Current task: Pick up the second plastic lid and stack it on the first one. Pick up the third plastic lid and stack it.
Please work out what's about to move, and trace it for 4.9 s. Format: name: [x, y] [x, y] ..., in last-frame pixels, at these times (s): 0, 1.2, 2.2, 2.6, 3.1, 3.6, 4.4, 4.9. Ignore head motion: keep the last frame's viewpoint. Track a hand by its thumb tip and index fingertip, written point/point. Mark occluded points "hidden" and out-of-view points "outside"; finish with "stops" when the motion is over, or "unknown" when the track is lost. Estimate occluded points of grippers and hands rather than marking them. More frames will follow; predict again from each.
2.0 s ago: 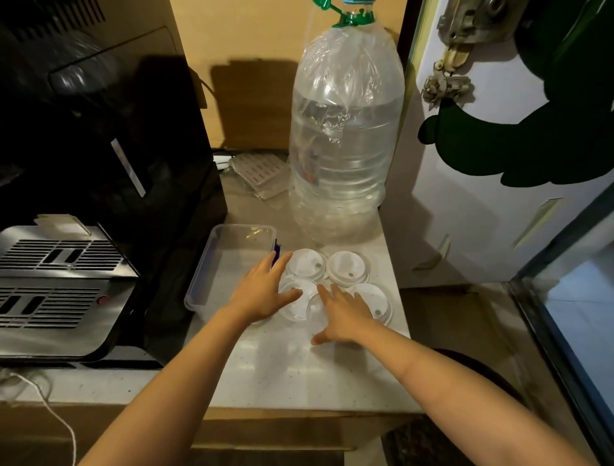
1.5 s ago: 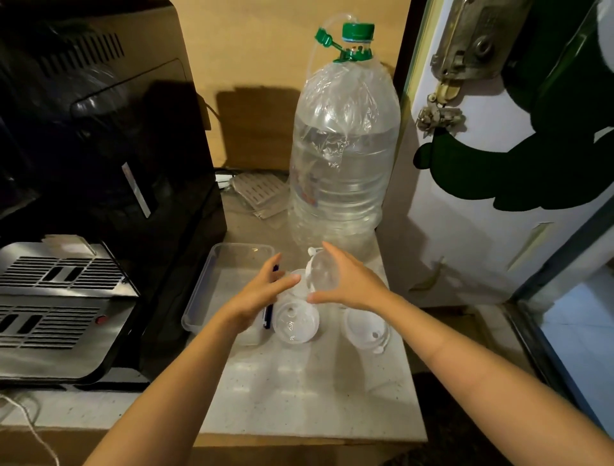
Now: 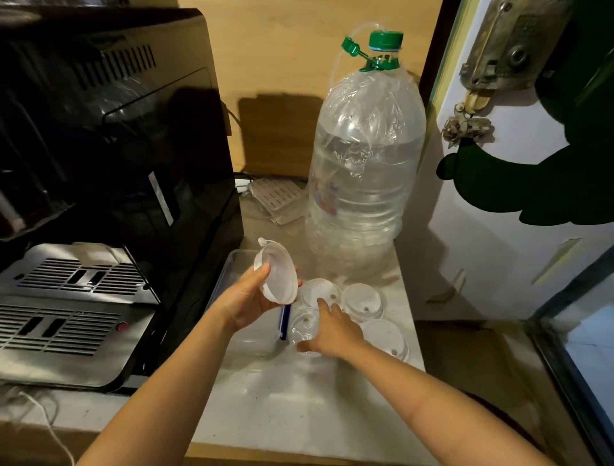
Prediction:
white plastic cup lid: [276, 273] [278, 271] [299, 255] [295, 256] hidden hidden hidden hidden
white plastic cup lid: [306, 328] [331, 268] [309, 253] [305, 256] [276, 252] [257, 259] [264, 266] [295, 263]
white plastic cup lid: [319, 295] [319, 295] [319, 295] [319, 295] [319, 295] [316, 296] [309, 278] [341, 214]
left hand: [276, 269]/[292, 258] [278, 260]/[292, 256] [303, 245]/[327, 243] [311, 253]/[323, 248] [276, 248]/[285, 243] [257, 252]/[264, 248] [273, 262]/[272, 254] [294, 253]/[299, 250]
right hand: [291, 348]/[316, 294] [316, 291]/[341, 235] [292, 286]/[305, 214] [291, 290]/[302, 220] [310, 290]/[316, 239] [315, 320]/[301, 276] [307, 295]/[297, 258] [322, 231]/[335, 186]

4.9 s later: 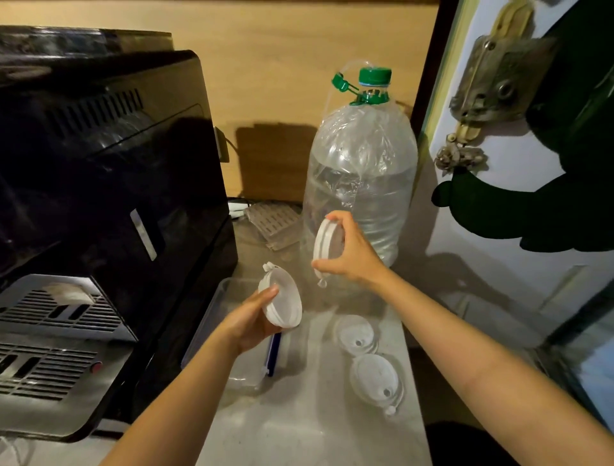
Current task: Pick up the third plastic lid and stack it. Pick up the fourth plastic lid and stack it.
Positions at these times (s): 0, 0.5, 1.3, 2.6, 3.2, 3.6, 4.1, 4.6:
white plastic cup lid: [282, 297] [310, 288] hidden hidden hidden hidden hidden hidden
white plastic cup lid: [327, 249] [324, 243] [295, 266] [273, 284] [263, 294] [265, 300] [288, 301] [315, 291]
white plastic cup lid: [355, 334] [355, 334] [355, 334] [355, 334] [351, 336] [349, 330] [342, 281] [348, 249]
left hand: [281, 287]/[288, 282] [307, 274]/[324, 268] [290, 272]/[313, 258] [275, 290]/[285, 265] [262, 298]/[274, 274] [264, 305]/[275, 282] [289, 301]/[295, 281] [313, 285]/[324, 272]
right hand: [309, 264]/[323, 218] [312, 254]/[348, 222] [279, 295]/[308, 244] [320, 303]/[339, 269] [328, 330]/[356, 313] [330, 328]/[353, 310] [324, 276]/[345, 251] [331, 251]/[369, 226]

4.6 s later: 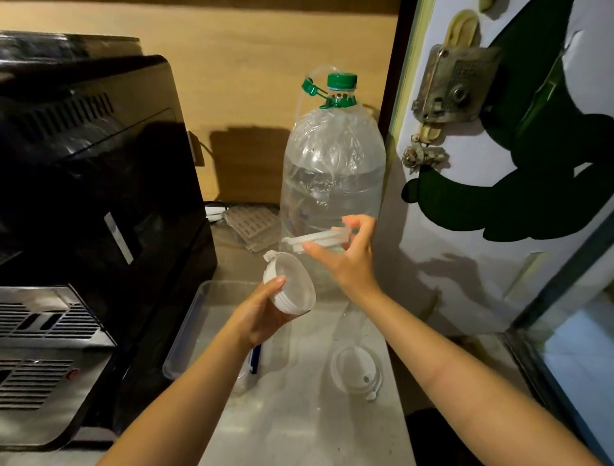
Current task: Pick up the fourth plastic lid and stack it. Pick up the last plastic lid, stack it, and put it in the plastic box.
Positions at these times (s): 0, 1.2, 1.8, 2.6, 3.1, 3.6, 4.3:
white plastic cup lid: [319, 240] [287, 273] [282, 278] [282, 297] [284, 304] [288, 307] [290, 302]
white plastic cup lid: [356, 370] [356, 370] [356, 370] [356, 370] [355, 376] [344, 342] [316, 260]
left hand: [290, 278]/[301, 268] [287, 272]/[307, 260] [284, 277]/[297, 262] [281, 298]/[291, 278] [283, 303]/[294, 285] [287, 305]/[297, 286] [288, 292]/[304, 277]
right hand: [306, 245]/[341, 221] [287, 275]/[301, 244] [276, 286]/[285, 252] [327, 350]/[348, 316] [330, 380]/[347, 345] [322, 345]/[336, 319] [305, 269]/[333, 245]

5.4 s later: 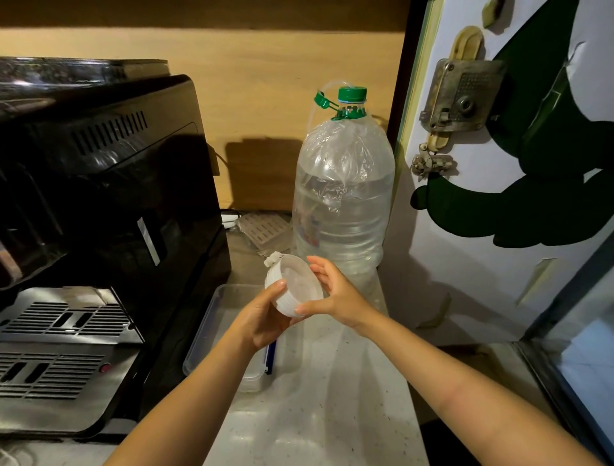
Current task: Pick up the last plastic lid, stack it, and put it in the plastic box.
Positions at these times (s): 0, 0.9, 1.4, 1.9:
white plastic cup lid: [296, 284] [264, 280] [250, 297] [243, 320]
left hand: [294, 287]/[307, 271] [283, 287]/[274, 262] [262, 318]/[235, 268] [255, 340]/[235, 298]
right hand: [293, 308]/[303, 257] [265, 279]/[274, 243] [239, 290]/[247, 273] [242, 329]/[250, 317]

